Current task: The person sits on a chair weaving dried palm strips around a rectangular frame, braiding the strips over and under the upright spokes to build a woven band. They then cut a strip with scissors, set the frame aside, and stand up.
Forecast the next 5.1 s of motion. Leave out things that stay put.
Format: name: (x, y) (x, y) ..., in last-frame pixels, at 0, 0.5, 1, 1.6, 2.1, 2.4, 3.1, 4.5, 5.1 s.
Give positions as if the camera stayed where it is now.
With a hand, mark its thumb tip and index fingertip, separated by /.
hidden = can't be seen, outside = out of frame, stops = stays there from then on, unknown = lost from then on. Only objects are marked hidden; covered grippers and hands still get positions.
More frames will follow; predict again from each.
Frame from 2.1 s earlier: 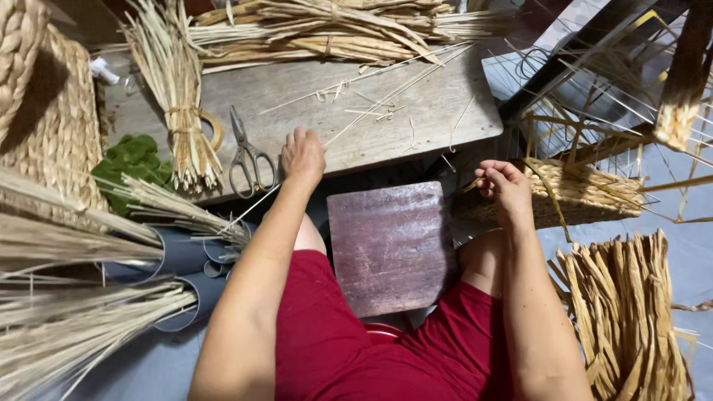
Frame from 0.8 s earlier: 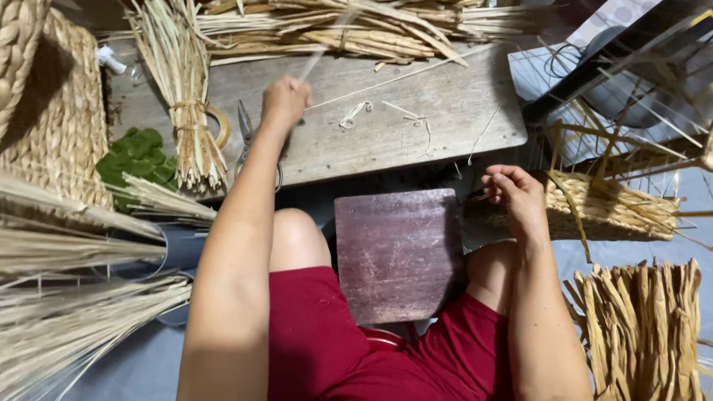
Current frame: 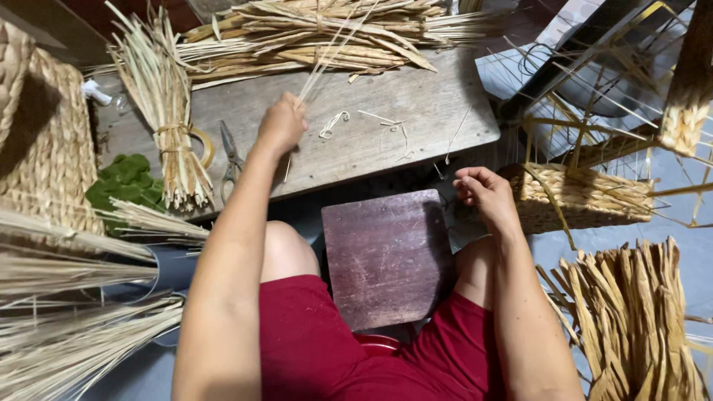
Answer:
long thin pale reed strips: (303, 95) (269, 124) (331, 196) (308, 204) (294, 259) (273, 215) (268, 209) (273, 228) (280, 241)
thin bent pale reed strip: (329, 56) (280, 143) (300, 145) (318, 233) (324, 207) (328, 192) (309, 261) (356, 240) (330, 265)
left hand: (307, 101)/(303, 101) (268, 110)/(278, 96) (331, 212)/(341, 200) (311, 210)/(319, 199) (260, 219)/(277, 210) (293, 229)/(303, 222) (289, 222)/(292, 208) (315, 315)/(324, 309) (327, 302)/(336, 298)
right hand: (461, 172)/(455, 169) (429, 191)/(419, 187) (354, 273)/(353, 281) (377, 293)/(372, 288) (429, 287)/(427, 273) (372, 307)/(364, 298) (395, 349)/(386, 343) (385, 184)/(382, 170) (386, 198)/(388, 175)

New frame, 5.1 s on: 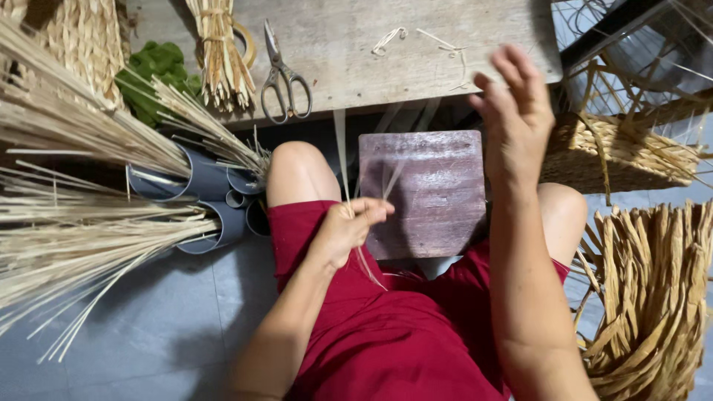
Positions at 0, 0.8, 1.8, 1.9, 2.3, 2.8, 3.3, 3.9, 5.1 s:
long thin pale reed strips: (341, 145) (424, 170) (246, 151) (260, 157) (215, 142) (305, 110) outside outside (104, 104)
thin bent pale reed strip: (396, 173) (462, 87) (385, 131) (374, 126) (335, 62) (308, 67) stops
left hand: (383, 212)/(391, 210) (369, 213)/(366, 191) (324, 213)/(334, 229) (320, 211)/(330, 227) (288, 198)/(307, 187) (322, 153)/(338, 149) (392, 11)/(407, 5) (333, 87)/(344, 78) (109, 192)/(93, 167)
right hand: (491, 90)/(497, 65) (384, 171)/(383, 172) (363, 115)/(357, 128) (353, 108)/(346, 123) (301, 35)/(307, 30) (282, 78)/(284, 91) outside outside (94, 126)/(89, 129)

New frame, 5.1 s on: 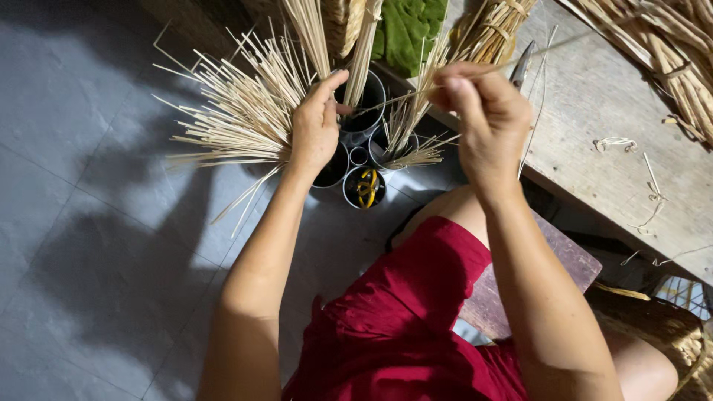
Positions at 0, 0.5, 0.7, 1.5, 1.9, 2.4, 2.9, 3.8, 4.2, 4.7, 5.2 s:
long thin pale reed strips: (490, 69) (393, 51) (416, 42) hidden hidden hidden hidden hidden hidden hidden hidden
left hand: (333, 101)/(344, 72) (391, 98)/(390, 64) (390, 81)/(397, 70) (416, 104)/(413, 105) (406, 163)/(400, 130) (553, 256)/(569, 253) outside outside outside/(707, 393) (603, 274)/(609, 269) (567, 255)/(565, 246)
right hand: (456, 77)/(444, 74) (368, 109)/(367, 99) (381, 129)/(382, 105) (485, 224)/(477, 215) (625, 319)/(621, 306) outside outside outside outside outside (637, 311)/(631, 303)

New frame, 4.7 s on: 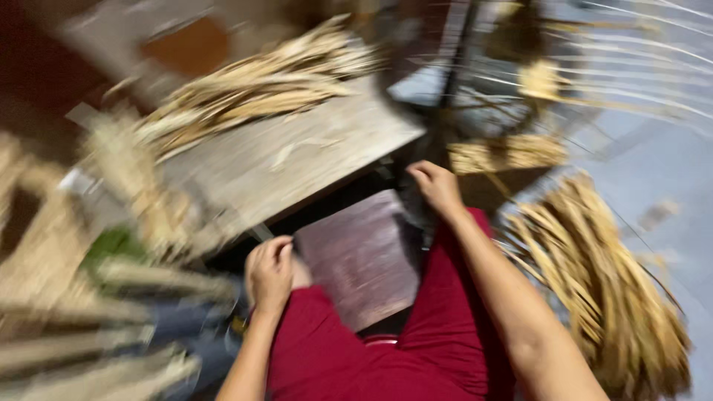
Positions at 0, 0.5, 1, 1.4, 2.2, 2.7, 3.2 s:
metal scissors: (207, 216) (207, 216) (207, 216) (207, 216) (205, 208) (202, 207) (317, 166)
left hand: (290, 246)/(289, 241) (263, 265)/(255, 263) (266, 215)/(261, 217) (273, 220)/(269, 221) (181, 236)/(175, 237) (56, 208)/(57, 215) (86, 324)/(102, 331)
right hand: (407, 167)/(406, 165) (357, 222)/(359, 218) (352, 195)/(349, 195) (342, 188)/(342, 189) (118, 202)/(111, 171) (52, 171)/(77, 149) (94, 101)/(147, 120)

